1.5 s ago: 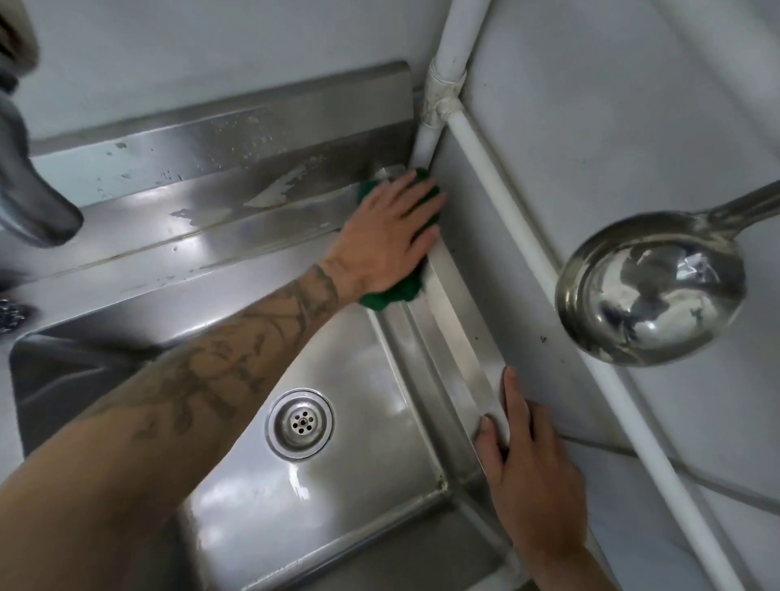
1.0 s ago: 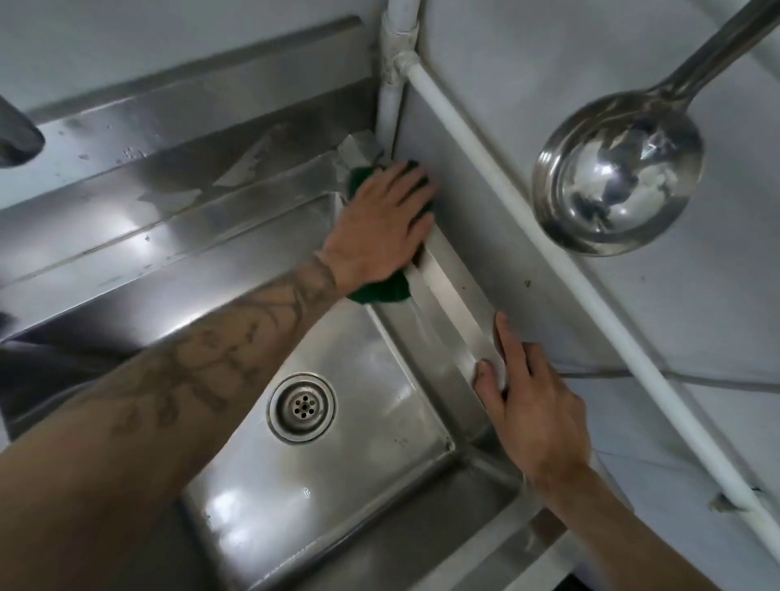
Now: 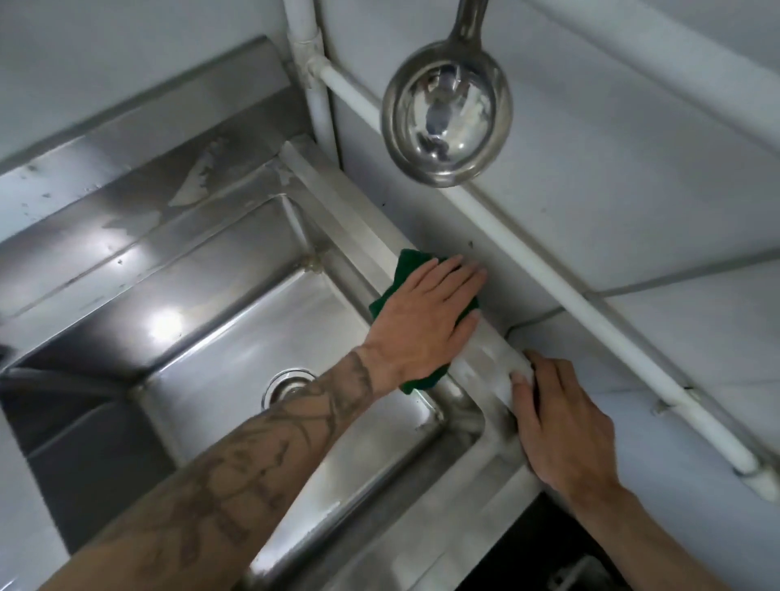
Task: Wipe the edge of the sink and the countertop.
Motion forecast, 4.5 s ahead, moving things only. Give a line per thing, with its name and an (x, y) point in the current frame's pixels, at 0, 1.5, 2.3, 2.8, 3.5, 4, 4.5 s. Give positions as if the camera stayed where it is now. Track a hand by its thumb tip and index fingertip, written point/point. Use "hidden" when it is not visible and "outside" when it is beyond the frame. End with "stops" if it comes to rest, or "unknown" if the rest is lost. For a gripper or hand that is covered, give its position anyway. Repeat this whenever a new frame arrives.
green rag: (419, 319) (516, 410) (484, 466) (424, 526) (397, 567) outside outside
left hand: (477, 309)/(478, 267) (408, 518)/(372, 466) (406, 516)/(373, 477) (360, 548)/(352, 516) outside outside outside
right hand: (518, 375)/(527, 358) (501, 426)/(493, 379) (469, 495)/(456, 441) (410, 562)/(398, 507) (393, 578)/(395, 515) outside outside

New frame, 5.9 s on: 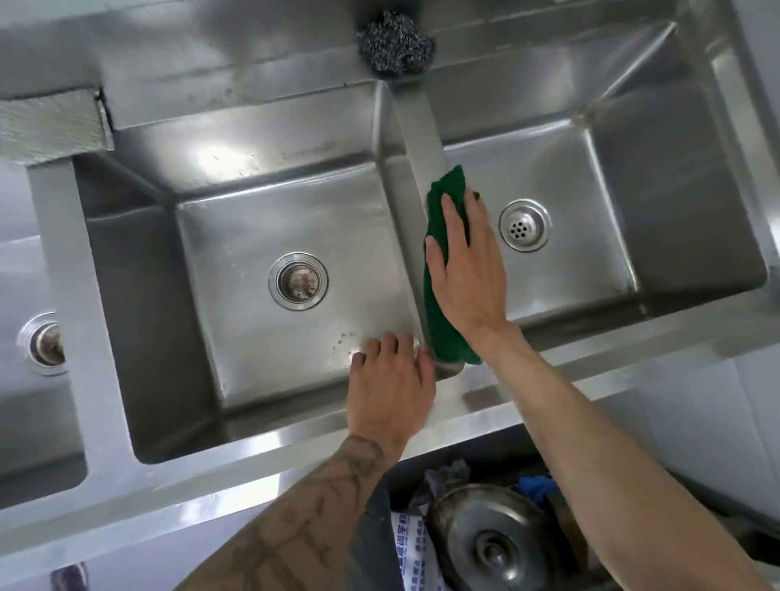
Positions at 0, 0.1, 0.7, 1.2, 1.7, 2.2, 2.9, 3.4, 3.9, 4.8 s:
green rag: (451, 268) (453, 278) (425, 179) (422, 167) (451, 282) (527, 373) (378, 423) (348, 435) (320, 440) (125, 497)
left hand: (417, 351)/(404, 363) (418, 350)/(406, 364) (416, 349)/(404, 361) (413, 349)/(407, 361) (413, 349)/(406, 360) (407, 355)/(401, 360) (219, 443)/(216, 434) (223, 444)/(224, 429) (217, 440)/(223, 424) (38, 476)/(46, 452)
right hand: (436, 237)/(451, 198) (437, 251)/(448, 212) (413, 139)/(426, 104) (405, 135)/(421, 102) (438, 263)/(446, 218) (538, 373)/(539, 336) (365, 428)/(378, 386) (339, 441)/(358, 395) (308, 443)/(327, 398) (110, 511)/(136, 461)

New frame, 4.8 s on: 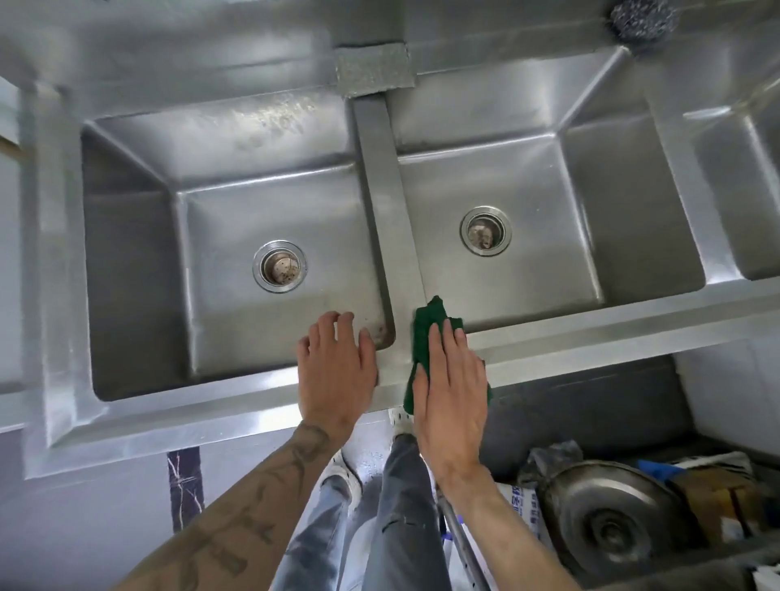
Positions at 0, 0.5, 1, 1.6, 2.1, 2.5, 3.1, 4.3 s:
green rag: (436, 356) (422, 333) (399, 263) (381, 173) (382, 185) (414, 337) (414, 359) (236, 401)
left hand: (361, 335)/(347, 325) (356, 336)/(349, 330) (353, 335)/(350, 333) (354, 335)/(349, 331) (352, 334)/(348, 331) (348, 333)/(345, 326) (327, 337)/(335, 326) (127, 394)/(126, 392)
right hand: (427, 364)/(442, 329) (401, 310)/(412, 273) (386, 236)/(392, 204) (367, 145)/(372, 115) (369, 157)/(374, 128) (413, 334)/(410, 299) (409, 378)/(400, 340) (232, 420)/(219, 386)

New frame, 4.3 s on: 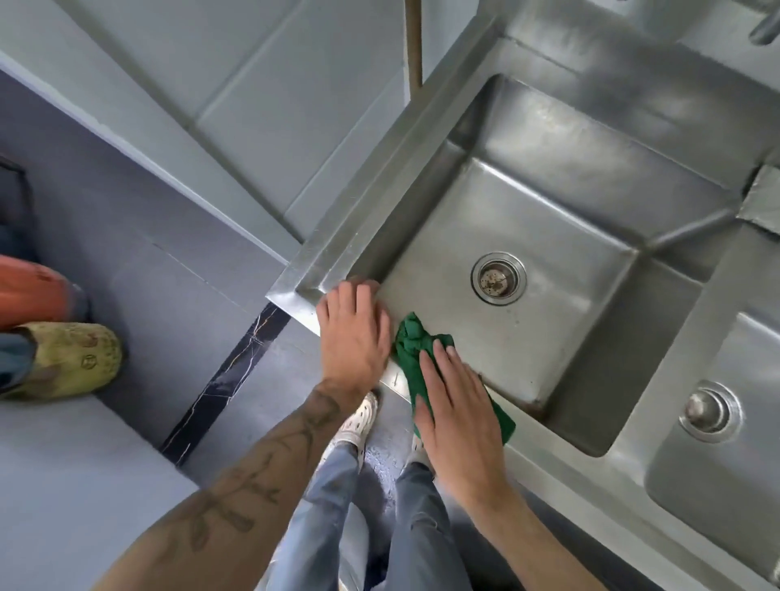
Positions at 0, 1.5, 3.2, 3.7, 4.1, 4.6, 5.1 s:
green rag: (439, 380) (326, 301) (437, 93) (459, 70) (457, 76) (342, 220) (308, 278)
left hand: (376, 304)/(369, 297) (259, 256)/(280, 261) (280, 267)/(277, 274) (285, 285)/(280, 288) unknown
right hand: (427, 393)/(432, 355) (311, 310)/(311, 273) (423, 71)/(422, 54) (450, 42)/(447, 27) (449, 42)/(446, 27) (332, 209)/(325, 189) (269, 281)/(266, 266)

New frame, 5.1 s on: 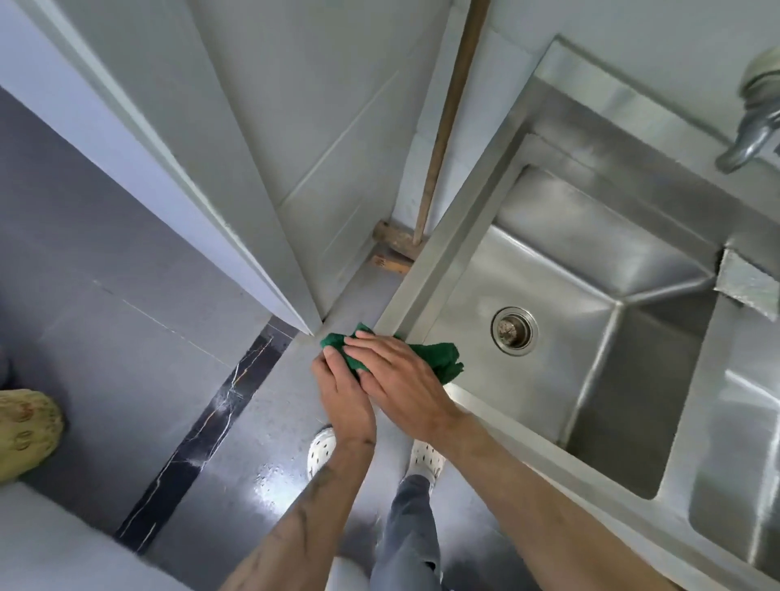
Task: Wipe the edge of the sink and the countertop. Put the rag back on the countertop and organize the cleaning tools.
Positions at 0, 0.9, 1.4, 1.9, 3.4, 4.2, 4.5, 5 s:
green rag: (392, 357) outside outside hidden outside outside stops
left hand: (329, 349)/(345, 346) outside/(731, 570) outside unknown
right hand: (362, 365)/(347, 346) outside outside unknown

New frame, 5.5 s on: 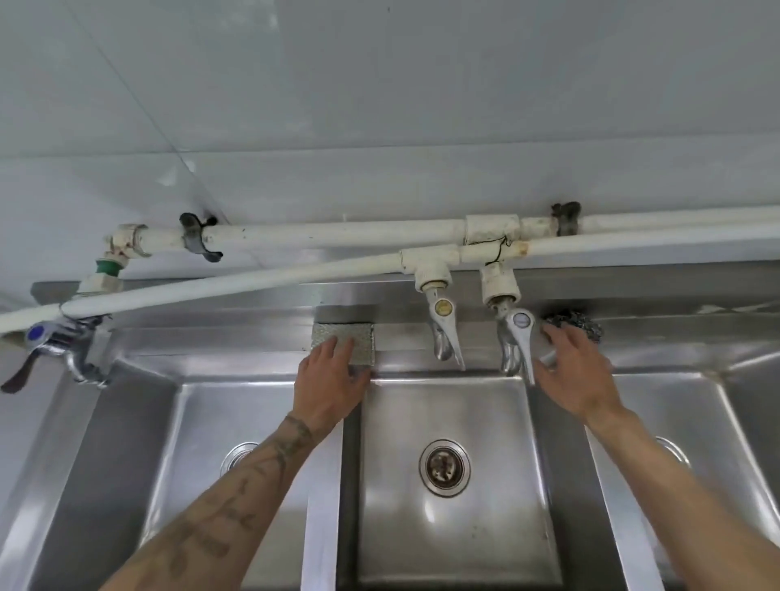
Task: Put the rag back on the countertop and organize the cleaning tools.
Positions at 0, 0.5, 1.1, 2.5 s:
steel wool scrubber: (574, 327) (554, 339) (561, 421) hidden
silver-gray scouring sponge: (342, 342) (347, 345) (410, 393) hidden
left hand: (370, 367)/(351, 336) (359, 369)/(352, 346) (409, 402)/(415, 389) unknown
right hand: (532, 361)/(543, 328) (552, 363)/(546, 334) (560, 450)/(562, 403) unknown

